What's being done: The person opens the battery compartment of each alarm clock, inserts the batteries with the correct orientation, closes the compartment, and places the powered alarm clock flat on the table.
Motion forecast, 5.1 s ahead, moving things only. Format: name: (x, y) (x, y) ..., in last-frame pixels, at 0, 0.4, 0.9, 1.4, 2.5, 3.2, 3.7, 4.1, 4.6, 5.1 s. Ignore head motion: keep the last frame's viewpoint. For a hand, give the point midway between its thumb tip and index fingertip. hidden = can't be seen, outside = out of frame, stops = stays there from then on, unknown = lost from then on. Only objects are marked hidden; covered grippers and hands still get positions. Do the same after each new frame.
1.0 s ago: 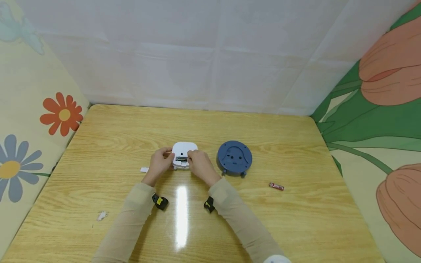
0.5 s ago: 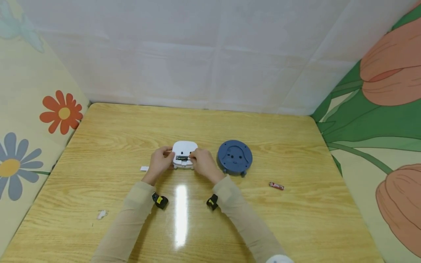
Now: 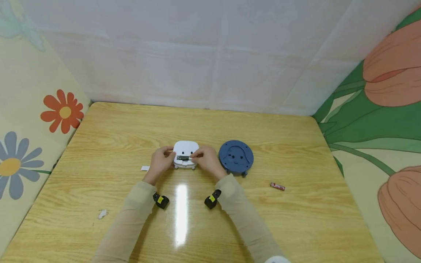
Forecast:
left hand: (175, 151) (175, 151) (175, 151) (175, 151) (175, 152) (175, 151) (174, 151) (169, 152) (157, 155) (153, 160)
right hand: (191, 159) (192, 158) (193, 159) (192, 159) (193, 159) (195, 158) (197, 158) (197, 158) stops

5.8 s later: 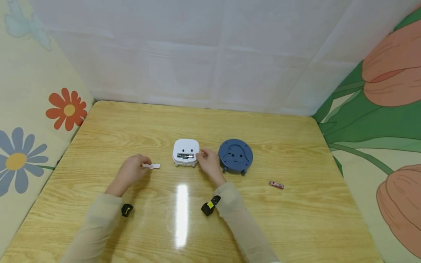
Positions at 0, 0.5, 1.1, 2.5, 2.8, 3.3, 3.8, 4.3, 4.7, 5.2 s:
white battery cover: (153, 166) (154, 165) (156, 163) (171, 157) (173, 157) (181, 156) (185, 156) (189, 155) stops
left hand: (149, 169) (151, 169) (152, 169) (166, 161) (169, 161) (172, 161) (177, 160) (181, 159) stops

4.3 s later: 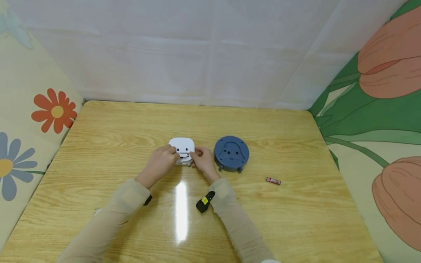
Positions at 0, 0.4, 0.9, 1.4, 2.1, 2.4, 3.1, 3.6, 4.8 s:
right hand: (192, 151) (192, 151) (192, 151) (192, 151) (192, 152) (192, 151) (192, 151) (193, 151) (195, 160)

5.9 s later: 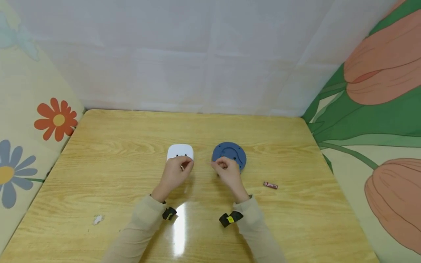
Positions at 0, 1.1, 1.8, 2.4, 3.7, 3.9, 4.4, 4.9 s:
left hand: (195, 164) (210, 162) (215, 155) stops
right hand: (214, 165) (237, 165) (235, 162) (231, 162) stops

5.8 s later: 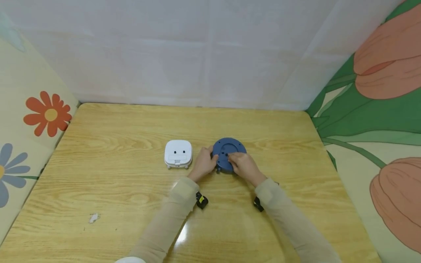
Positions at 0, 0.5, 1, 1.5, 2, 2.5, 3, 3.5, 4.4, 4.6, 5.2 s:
blue battery cover: (226, 159) (227, 158) (226, 157) (227, 157) (233, 157) (246, 156) (255, 159) (260, 161) (262, 167) stops
right hand: (229, 160) (229, 159) (230, 158) (231, 159) (237, 160) (249, 159) (258, 160) (264, 162) (267, 168) (267, 168) (268, 174)

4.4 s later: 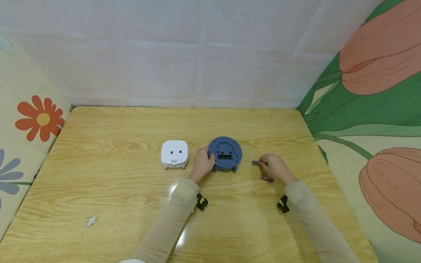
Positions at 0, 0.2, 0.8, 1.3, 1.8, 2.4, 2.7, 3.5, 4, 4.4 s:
red battery: (266, 178) (266, 178) (266, 178) (264, 178) (265, 177) (262, 172) (261, 169) (254, 163) (248, 160) (242, 158)
right hand: (262, 164) (262, 165) (264, 170) (265, 179) (266, 180) (262, 175) (259, 172) (254, 165) (249, 161) (242, 160)

